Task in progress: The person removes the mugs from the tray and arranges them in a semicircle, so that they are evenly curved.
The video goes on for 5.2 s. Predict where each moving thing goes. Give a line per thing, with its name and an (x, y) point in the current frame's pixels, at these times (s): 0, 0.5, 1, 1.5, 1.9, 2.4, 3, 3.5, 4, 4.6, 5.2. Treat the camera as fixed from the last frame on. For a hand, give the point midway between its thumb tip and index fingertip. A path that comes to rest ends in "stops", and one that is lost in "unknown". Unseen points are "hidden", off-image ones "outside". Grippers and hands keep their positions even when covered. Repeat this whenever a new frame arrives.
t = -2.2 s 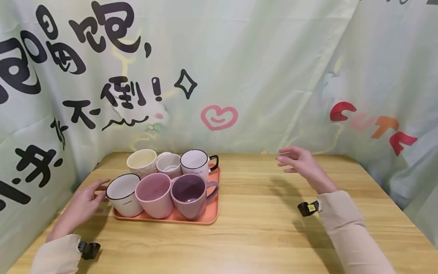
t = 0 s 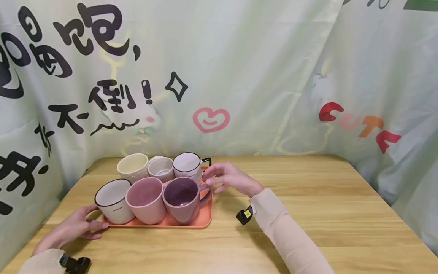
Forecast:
dark purple mug: (181, 200) (182, 200) (183, 197) (196, 194) (209, 193) (220, 193) (231, 198) (238, 200) (244, 200) stops
right hand: (208, 180) (201, 191) (206, 189) (219, 188) (232, 187) (242, 187) (253, 192) (260, 193) (263, 191) (263, 190) (260, 187)

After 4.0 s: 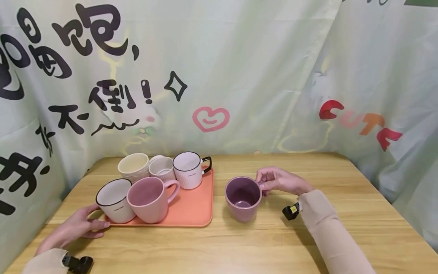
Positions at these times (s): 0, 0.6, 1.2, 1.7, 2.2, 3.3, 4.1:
right hand: (263, 190) (263, 189) (260, 186) (260, 185) (260, 171) (238, 151) (204, 155)

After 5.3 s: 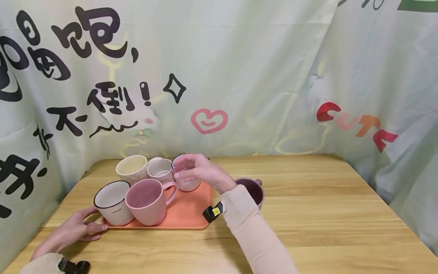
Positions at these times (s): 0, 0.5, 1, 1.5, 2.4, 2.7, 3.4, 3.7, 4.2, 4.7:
pink mug: (146, 202) (146, 202) (146, 202) (148, 202) (157, 185) (167, 175) (195, 160) (209, 156) (225, 152) (241, 151)
right hand: (176, 172) (170, 178) (166, 185) (168, 194) (178, 179) (190, 171) (217, 156) (229, 152) (246, 149) (262, 149)

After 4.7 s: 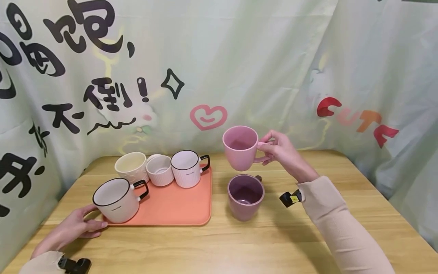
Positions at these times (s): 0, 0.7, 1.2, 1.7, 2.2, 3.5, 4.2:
pink mug: (240, 148) (252, 151) (253, 157) (249, 160) (246, 163) (244, 168) (246, 167)
right hand: (262, 145) (273, 151) (272, 157) (268, 162) (265, 166) stops

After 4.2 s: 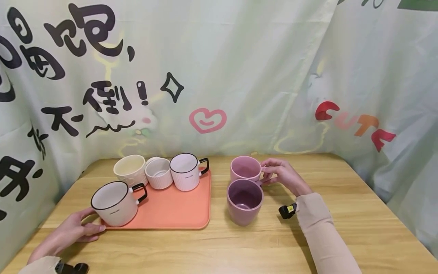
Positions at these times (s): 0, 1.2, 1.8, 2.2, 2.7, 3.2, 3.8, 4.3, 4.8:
right hand: (264, 170) (265, 170) (265, 158) (263, 146) (247, 135) (222, 130) (189, 137) (169, 152) (157, 164)

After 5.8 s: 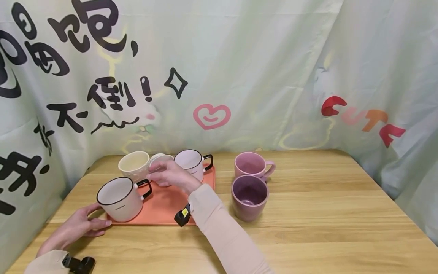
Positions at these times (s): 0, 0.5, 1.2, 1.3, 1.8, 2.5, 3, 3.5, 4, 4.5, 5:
white mug with black rim and handle: (120, 199) (120, 199) (120, 199) (120, 199) (132, 195) (133, 178) (140, 167) (154, 148) (175, 134) (196, 124) (212, 121)
right hand: (149, 175) (146, 182) (138, 200) (138, 199) (148, 189) (152, 176) (159, 160) (173, 142) (196, 127) (219, 118) (234, 117)

